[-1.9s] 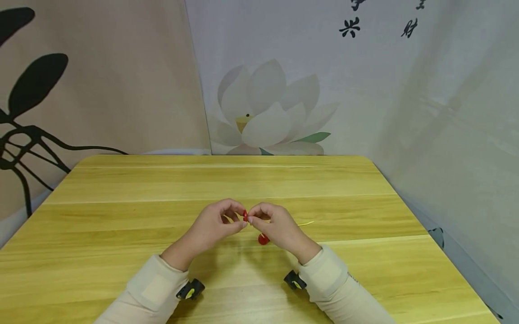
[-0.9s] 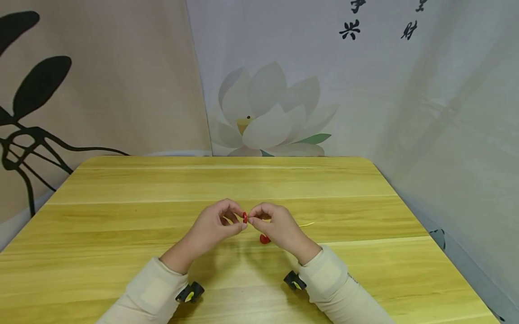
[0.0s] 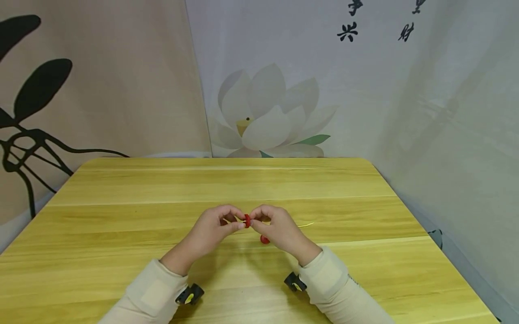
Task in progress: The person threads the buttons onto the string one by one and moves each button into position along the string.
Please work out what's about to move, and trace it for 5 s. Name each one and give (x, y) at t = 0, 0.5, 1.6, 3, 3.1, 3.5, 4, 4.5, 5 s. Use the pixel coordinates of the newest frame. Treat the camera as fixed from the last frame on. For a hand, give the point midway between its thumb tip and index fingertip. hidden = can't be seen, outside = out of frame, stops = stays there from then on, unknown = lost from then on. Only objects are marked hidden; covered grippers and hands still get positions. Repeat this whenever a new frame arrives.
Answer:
red button: (247, 221) (246, 221) (247, 219) (250, 229) (251, 229) (253, 235) (255, 239) stops
yellow string with red and pink buttons: (265, 238) (265, 239) (264, 224) (264, 234) (264, 234) (266, 236) stops
right hand: (245, 222) (243, 223) (239, 221) (244, 234) (245, 235) (246, 238) (249, 240) stops

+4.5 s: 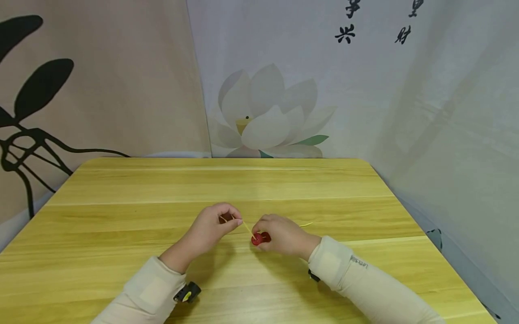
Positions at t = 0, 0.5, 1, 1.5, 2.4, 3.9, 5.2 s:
red button: (256, 239) (257, 239) (258, 239) (259, 239) (259, 239) (259, 239) (251, 224)
yellow string with red and pink buttons: (266, 237) (265, 236) (266, 236) (266, 237) (271, 236) (270, 235) (266, 225)
left hand: (237, 222) (235, 221) (234, 221) (230, 220) (220, 222) (214, 222) (202, 216)
right hand: (250, 242) (250, 242) (252, 242) (252, 242) (272, 209) (302, 225) (302, 219)

